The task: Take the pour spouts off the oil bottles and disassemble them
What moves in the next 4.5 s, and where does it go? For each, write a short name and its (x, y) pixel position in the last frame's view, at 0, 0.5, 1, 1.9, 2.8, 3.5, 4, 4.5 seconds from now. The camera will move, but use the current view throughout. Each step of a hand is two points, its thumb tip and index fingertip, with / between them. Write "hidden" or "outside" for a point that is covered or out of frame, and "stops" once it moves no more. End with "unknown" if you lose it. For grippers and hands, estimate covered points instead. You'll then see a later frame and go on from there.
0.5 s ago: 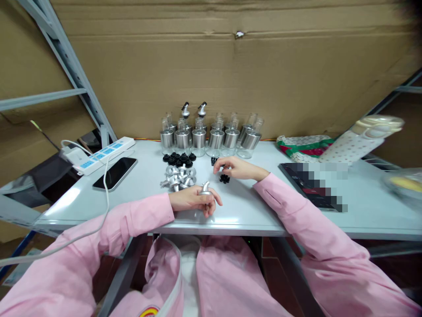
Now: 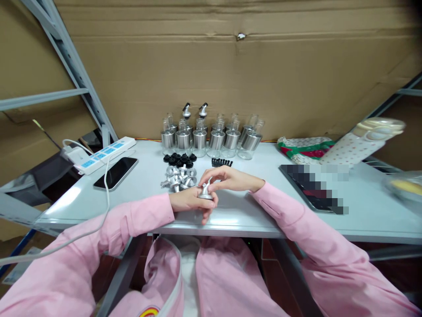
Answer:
silver pour spout with black stopper: (205, 194) (205, 171) (203, 162) (204, 162) (203, 163) (204, 167) stops
left hand: (217, 205)/(215, 207) (207, 179)/(205, 191) (203, 149)/(203, 167) (202, 155)/(200, 169) (201, 170)/(199, 166) (204, 160)/(203, 175) (204, 161)/(201, 174) (201, 161)/(199, 175)
right hand: (208, 190)/(199, 187) (211, 170)/(213, 166) (207, 173)/(208, 167) (208, 165)/(208, 161) (208, 166)/(204, 163) (208, 171)/(206, 166) (210, 167)/(213, 167) (207, 157)/(223, 170)

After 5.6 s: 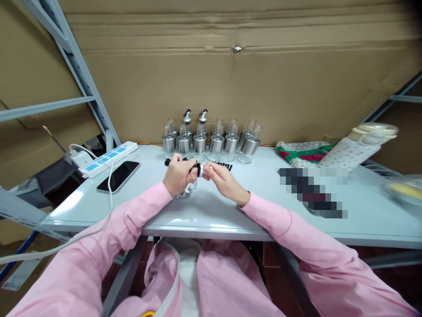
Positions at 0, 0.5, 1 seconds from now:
right hand: (204, 167)/(206, 178) (207, 177)/(206, 173) (209, 163)/(217, 177)

